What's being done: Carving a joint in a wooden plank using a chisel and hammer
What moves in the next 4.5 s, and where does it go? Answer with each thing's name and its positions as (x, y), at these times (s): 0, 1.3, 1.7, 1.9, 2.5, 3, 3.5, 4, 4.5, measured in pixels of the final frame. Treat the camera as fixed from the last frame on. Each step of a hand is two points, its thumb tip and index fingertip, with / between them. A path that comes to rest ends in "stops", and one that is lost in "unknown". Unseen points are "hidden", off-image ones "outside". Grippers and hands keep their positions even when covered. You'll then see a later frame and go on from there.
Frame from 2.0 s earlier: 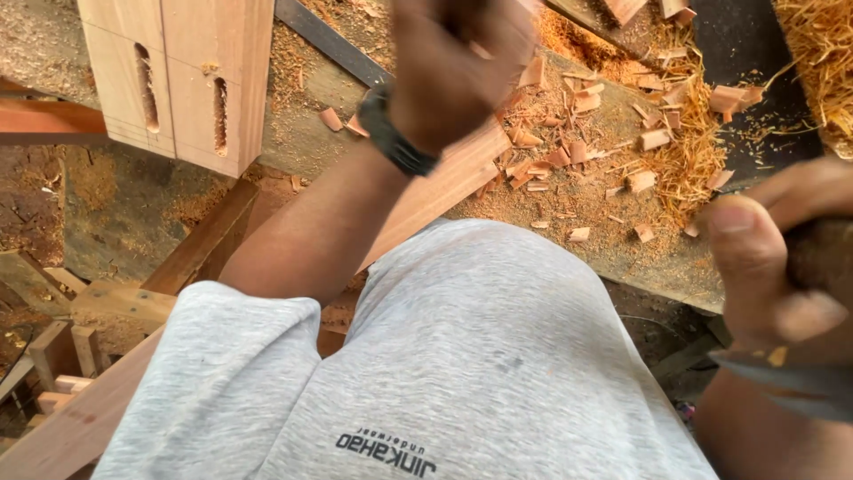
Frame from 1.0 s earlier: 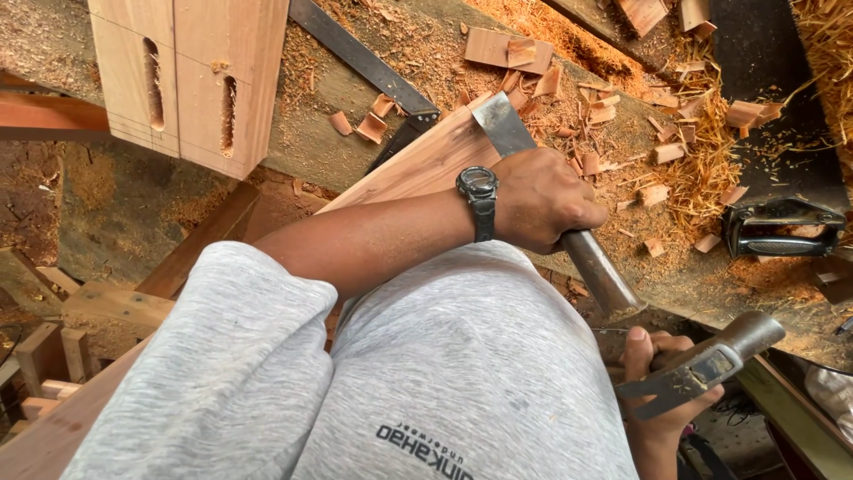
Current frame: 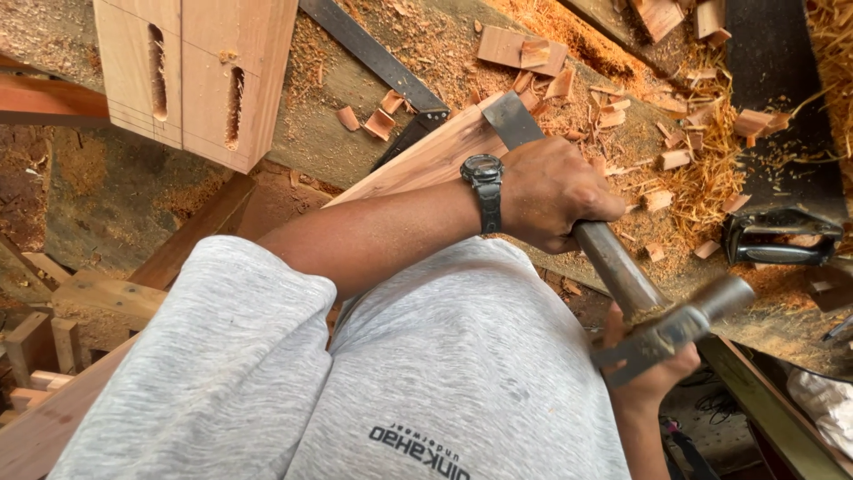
wide chisel with wooden handle: (566, 203) (576, 191) (574, 186) (570, 168) (580, 185) (576, 167) (562, 146) (587, 208) (382, 213)
claw hammer: (662, 340) (722, 363) (715, 341) (730, 342) (820, 372) (840, 359) (840, 343) (841, 312) (640, 251)
left hand: (585, 227)/(584, 218) (593, 217)/(592, 198) (582, 211)/(577, 187) (588, 193)/(569, 175) (597, 216)/(584, 198) (586, 194)/(586, 168) (570, 168)/(557, 142) (616, 234)/(603, 234) (437, 229)/(421, 207)
right hand: (621, 307)/(627, 321) (671, 329)/(673, 346) (653, 313)/(662, 313) (672, 312)/(697, 314) (731, 322)/(740, 331) (715, 311)/(723, 326) (751, 330)/(763, 346) (749, 248)/(703, 295) (625, 257)/(647, 240)

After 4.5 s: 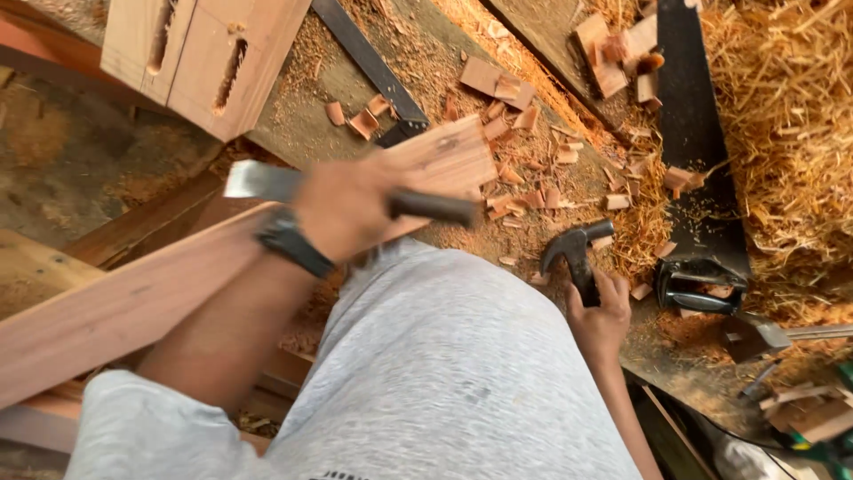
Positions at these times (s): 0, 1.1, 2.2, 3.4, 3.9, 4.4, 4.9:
wide chisel with wooden handle: (353, 196) (298, 304) (351, 289) (617, 198) (617, 201) (628, 189) (612, 196)
claw hammer: (584, 277) (571, 266) stops
long wooden plank with tenon end: (220, 260) (282, 358) (278, 358) (265, 324) (273, 322) stops
left hand: (403, 219)/(392, 199) (331, 293)/(330, 300) (412, 278)/(391, 271) (361, 248)/(345, 250) (371, 250)/(343, 255) stops
right hand: (570, 284)/(590, 269) (585, 269)/(601, 257) (585, 285)/(583, 277) (640, 219)/(630, 170) (643, 224)/(638, 179) (653, 213)/(650, 165) (642, 221)/(634, 167)

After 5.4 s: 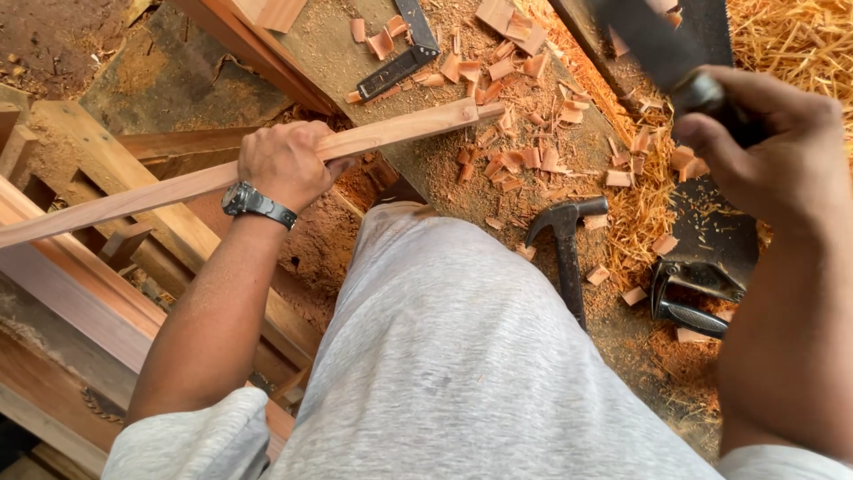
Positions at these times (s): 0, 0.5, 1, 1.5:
wide chisel with wooden handle: (686, 80) (670, 184) (644, 220) (567, 223)
long wooden plank with tenon end: (235, 173) (249, 201) (274, 248) (285, 295)
left hand: (351, 147)/(326, 149) (333, 195)/(351, 148) (401, 241)/(386, 168) (614, 172)/(600, 197)
right hand: (673, 123)/(689, 81) (637, 236)/(655, 201) (646, 296)/(670, 241) (567, 244)/(603, 216)

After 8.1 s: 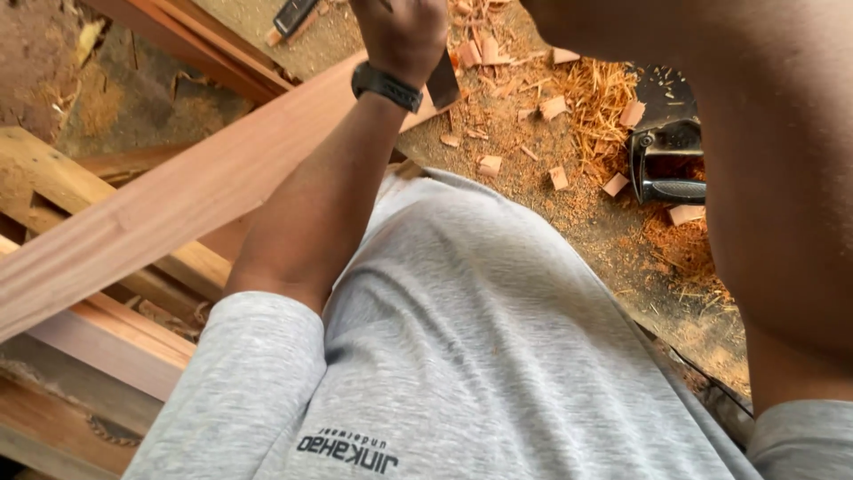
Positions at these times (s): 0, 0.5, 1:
wide chisel with wooden handle: hidden (428, 45) (367, 20)

